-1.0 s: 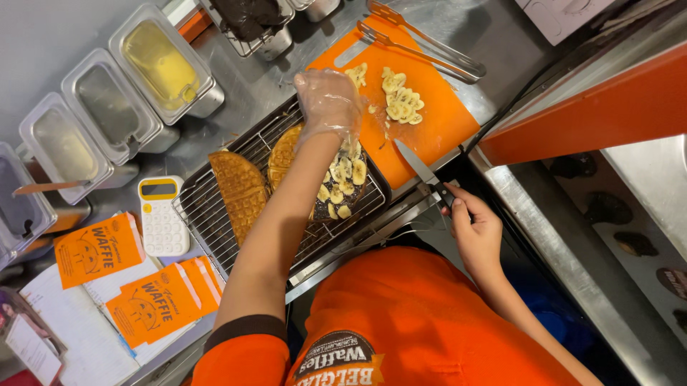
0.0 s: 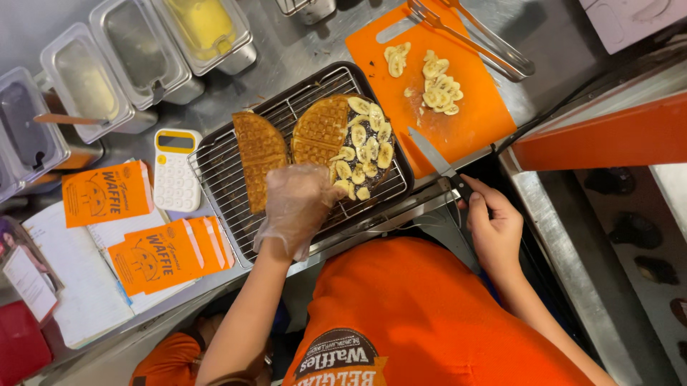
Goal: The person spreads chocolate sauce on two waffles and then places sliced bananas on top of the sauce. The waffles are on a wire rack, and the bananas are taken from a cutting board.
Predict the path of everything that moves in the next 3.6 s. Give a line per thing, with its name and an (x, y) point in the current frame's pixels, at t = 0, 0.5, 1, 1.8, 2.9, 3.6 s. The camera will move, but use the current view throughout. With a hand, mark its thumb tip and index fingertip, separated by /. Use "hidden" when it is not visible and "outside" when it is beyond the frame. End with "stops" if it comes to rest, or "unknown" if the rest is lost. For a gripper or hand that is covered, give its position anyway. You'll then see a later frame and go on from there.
black-handled knife: (440, 165) (416, 168) (434, 161) (403, 146) (432, 148) (414, 131)
waffle with chocolate and banana topping: (340, 148) (338, 149) (363, 151) (359, 157) (371, 147) (323, 167)
left hand: (346, 189)/(324, 194) (328, 144)/(290, 137) (365, 155)/(345, 119) (346, 150)/(327, 124) (406, 187)/(397, 142) (353, 174)/(336, 138)
right hand: (474, 197)/(465, 178) (453, 195)/(444, 177) (465, 192)/(458, 173) (429, 178)/(425, 155) (458, 184)/(456, 164) (436, 164)/(433, 145)

